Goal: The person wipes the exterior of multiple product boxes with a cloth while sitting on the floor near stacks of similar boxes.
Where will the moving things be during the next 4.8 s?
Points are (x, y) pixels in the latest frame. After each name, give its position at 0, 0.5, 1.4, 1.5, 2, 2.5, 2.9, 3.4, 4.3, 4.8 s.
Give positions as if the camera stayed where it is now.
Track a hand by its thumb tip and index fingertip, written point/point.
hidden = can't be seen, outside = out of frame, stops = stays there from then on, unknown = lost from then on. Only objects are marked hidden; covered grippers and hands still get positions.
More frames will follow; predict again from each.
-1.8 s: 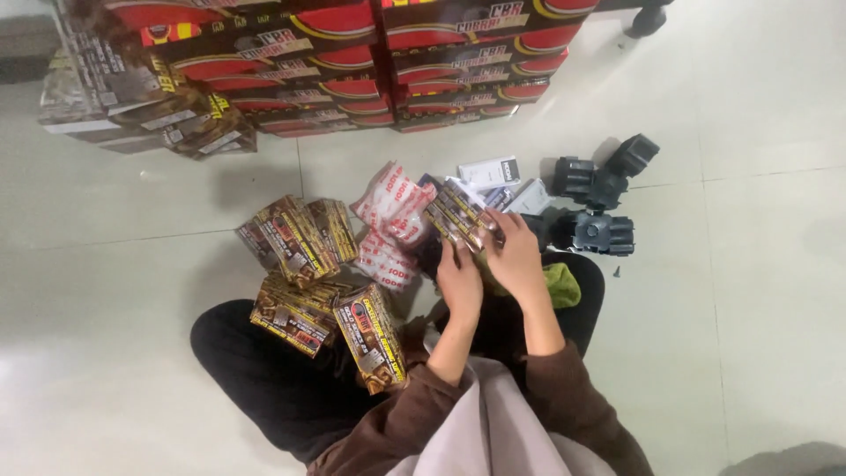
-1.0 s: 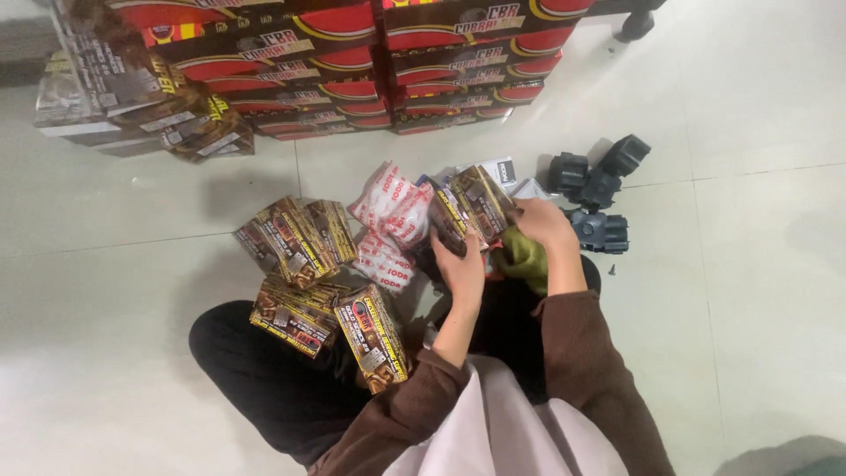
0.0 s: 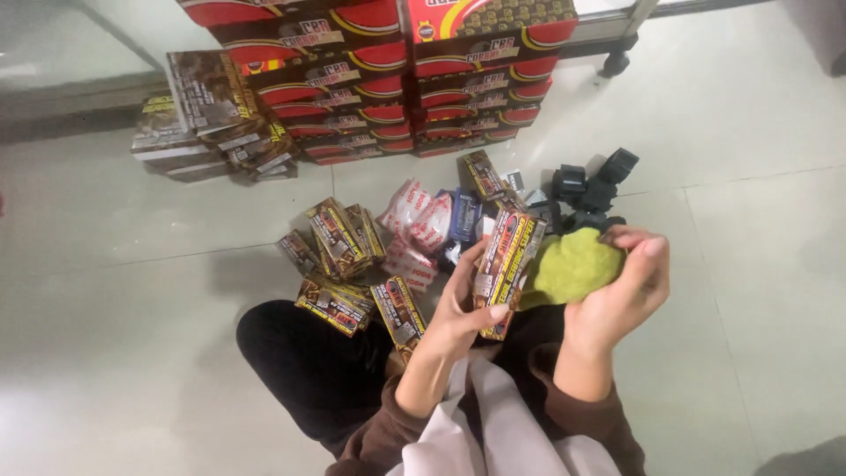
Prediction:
green cleaning cloth: (574, 266) (429, 329) (433, 376) (438, 357) (424, 336) (438, 265) (426, 302) (430, 259) (424, 311) (423, 292)
brown and yellow product box: (506, 271) (416, 282) (420, 274) (428, 278) (412, 283) (429, 295) (404, 281) (429, 314) (422, 298) (432, 308)
left hand: (508, 314)/(491, 243) (402, 292)/(393, 255) (397, 274)/(398, 241) (408, 275)/(405, 242) (395, 273)/(385, 242) (418, 297)/(409, 258) (371, 284)/(381, 258) (411, 281)/(423, 254) (391, 283)/(403, 257) (405, 288)/(416, 260)
right hand: (661, 239)/(619, 256) (433, 340)/(425, 326) (429, 334)/(422, 329) (436, 306)/(430, 298) (434, 333)/(427, 325) (430, 279)/(423, 273) (400, 345)/(382, 333) (428, 286)/(412, 274) (411, 331)/(395, 323) (425, 306)/(409, 302)

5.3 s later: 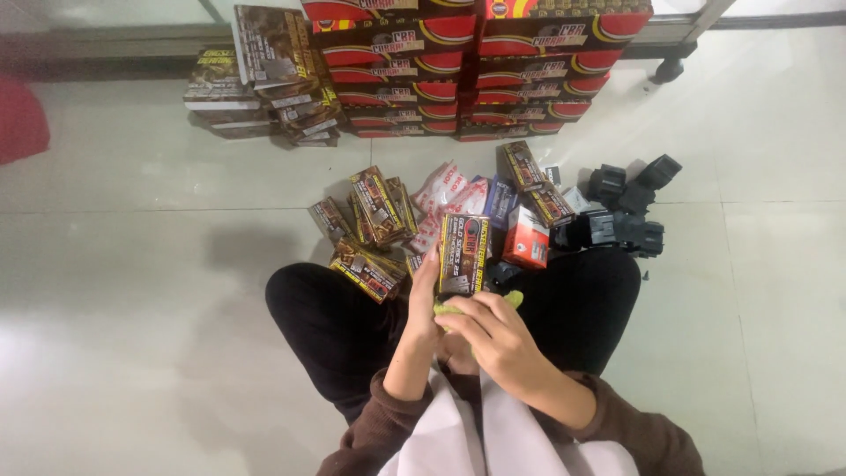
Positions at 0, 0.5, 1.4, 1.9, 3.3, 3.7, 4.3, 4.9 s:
green cleaning cloth: (473, 307) (463, 312) (461, 316) (475, 264) (461, 313) (464, 248) (467, 231) (449, 316)
left hand: (436, 249)/(457, 232) (420, 254)/(442, 238) (443, 244)/(453, 243) (442, 231)/(446, 235) (440, 235)/(441, 211) (445, 242)/(444, 220) (452, 245)/(456, 223) (433, 242)/(440, 228)
right hand: (448, 326)/(444, 316) (441, 329)/(428, 325) (455, 309)/(438, 300) (455, 291)/(444, 281) (456, 300)/(443, 292) (463, 272)/(448, 262) (476, 239)/(459, 234) (446, 330)/(438, 320)

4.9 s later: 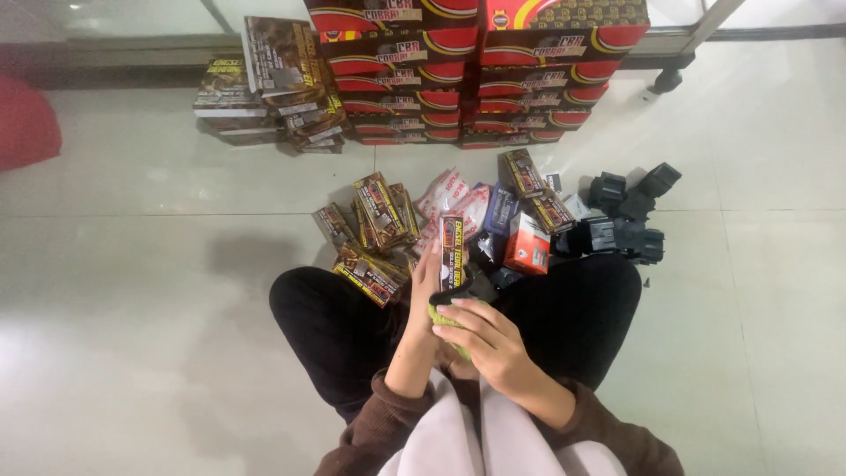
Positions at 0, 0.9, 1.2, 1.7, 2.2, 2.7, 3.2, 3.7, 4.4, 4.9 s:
green cleaning cloth: (449, 321) (489, 304) (491, 295) (479, 287) (490, 293) (469, 300) (501, 299) (477, 294) (471, 279) (467, 278)
brown and yellow product box: (452, 264) (463, 328) (465, 323) (456, 265) (457, 257) (445, 248) (461, 255) (462, 264) (472, 276) (459, 270)
left hand: (435, 249)/(442, 235) (461, 285)/(480, 277) (464, 283)/(484, 276) (436, 246)/(446, 235) (441, 247)/(469, 240) (425, 234)/(452, 233) (446, 230)/(439, 197) (440, 248)/(437, 220) (463, 248)/(477, 232) (453, 237)/(457, 232)
right hand: (447, 335)/(439, 325) (494, 304)/(477, 310) (498, 293)/(483, 296) (485, 304)/(475, 296) (478, 311)/(472, 303) (467, 309)/(457, 305) (506, 282)/(517, 279) (471, 306)/(458, 304) (480, 290)/(462, 287) (461, 295)/(444, 291)

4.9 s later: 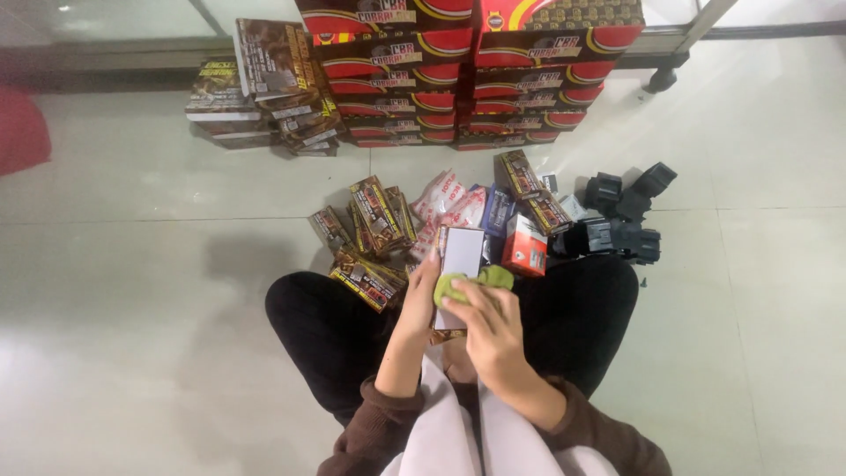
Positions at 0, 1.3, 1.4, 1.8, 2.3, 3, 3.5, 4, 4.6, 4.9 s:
green cleaning cloth: (467, 287) (474, 272) (459, 281) (456, 293) (456, 272) (482, 326) (484, 291) (474, 329) (455, 289) (469, 307)
brown and yellow product box: (459, 278) (456, 276) (455, 273) (444, 270) (454, 284) (446, 295) (457, 299) (441, 281) (457, 284) (459, 280)
left hand: (452, 245)/(456, 239) (438, 247)/(462, 236) (424, 248)/(459, 243) (408, 247)/(444, 235) (421, 263)/(447, 263) (430, 276)/(457, 266) (445, 262)/(426, 254) (420, 245)/(433, 237) (433, 256)/(440, 241) (430, 253)/(436, 238)
right hand: (461, 303)/(444, 299) (473, 269)/(466, 258) (461, 292)/(449, 282) (456, 310)/(449, 299) (455, 287)/(448, 279) (482, 331)/(478, 323) (484, 284)/(476, 276) (479, 325)/(465, 323) (462, 300)/(441, 299) (477, 295)/(454, 295)

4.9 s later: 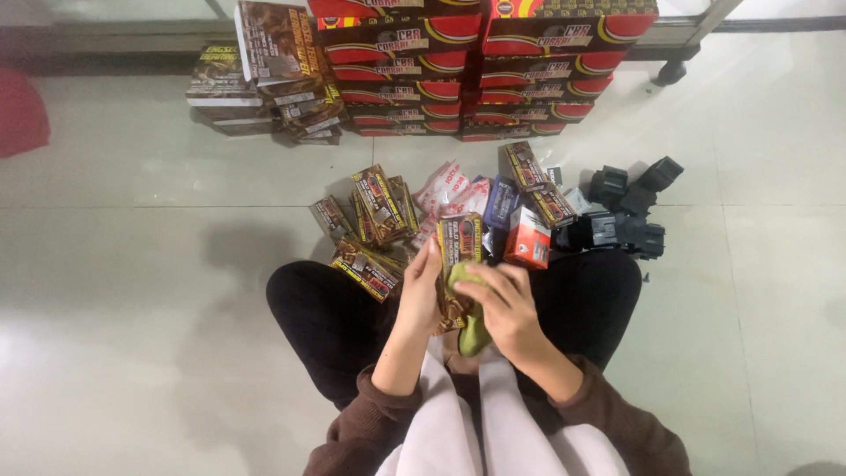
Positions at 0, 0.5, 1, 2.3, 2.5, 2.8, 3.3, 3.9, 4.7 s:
green cleaning cloth: (469, 297) (453, 311) (497, 337) (514, 400) (519, 400) (533, 373) (535, 303) (522, 334) (522, 334)
brown and yellow product box: (459, 270) (454, 271) (448, 273) (468, 286) stops
brown and yellow product box: (551, 204) (551, 204) (551, 204) (551, 204) (551, 204) (551, 204) (551, 204) (549, 204) (533, 237)
left hand: (431, 242)/(437, 228) (426, 249)/(431, 237) (415, 248)/(426, 232) (507, 326)/(474, 297) (507, 325)/(475, 298) (507, 320)/(488, 296) (545, 289)/(543, 277) (539, 208)/(541, 208) (547, 254)/(520, 241)
right hand: (478, 285)/(454, 285) (463, 304)/(441, 308) (506, 283)/(489, 284) (483, 316)/(494, 335) (489, 309)/(501, 332) (511, 285)/(511, 316) (547, 250)/(553, 241) (537, 227)/(565, 206) (558, 286)/(576, 248)

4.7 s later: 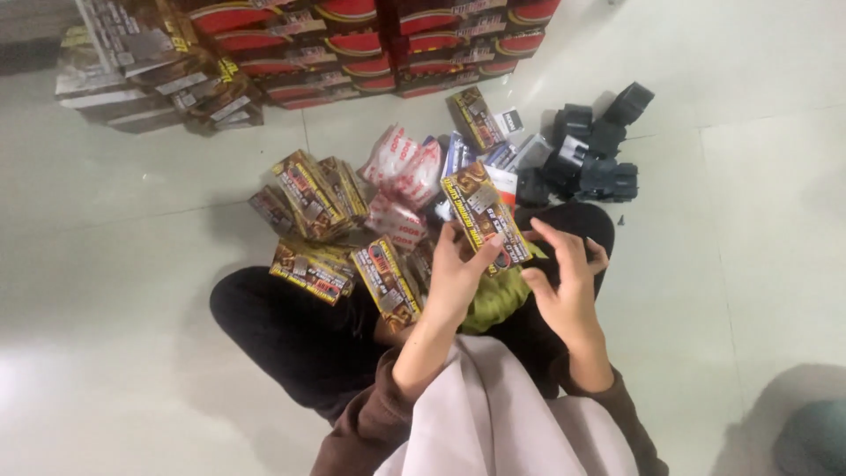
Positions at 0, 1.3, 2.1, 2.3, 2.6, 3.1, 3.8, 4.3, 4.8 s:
green cleaning cloth: (497, 297) (434, 214) (439, 268) (431, 242) (428, 217) (433, 213) (417, 220) (432, 307) (454, 249)
brown and yellow product box: (485, 218) (401, 285) (399, 268) (412, 279) (411, 288) (410, 277) (413, 277) (389, 281) (410, 268)
left hand: (502, 237)/(473, 220) (361, 241)/(392, 233) (364, 259)/(408, 245) (376, 247)/(415, 242) (379, 245)/(410, 235) (380, 248)/(409, 246) (378, 243)/(415, 242) (339, 311)/(348, 210) (390, 265)/(393, 225)
right hand: (517, 274)/(535, 223) (409, 283)/(387, 273) (406, 329)/(382, 328) (402, 298)/(376, 302) (391, 268)/(374, 266) (407, 253)/(398, 251) (390, 263)/(369, 262) (408, 330)/(403, 318) (436, 259)/(441, 232)

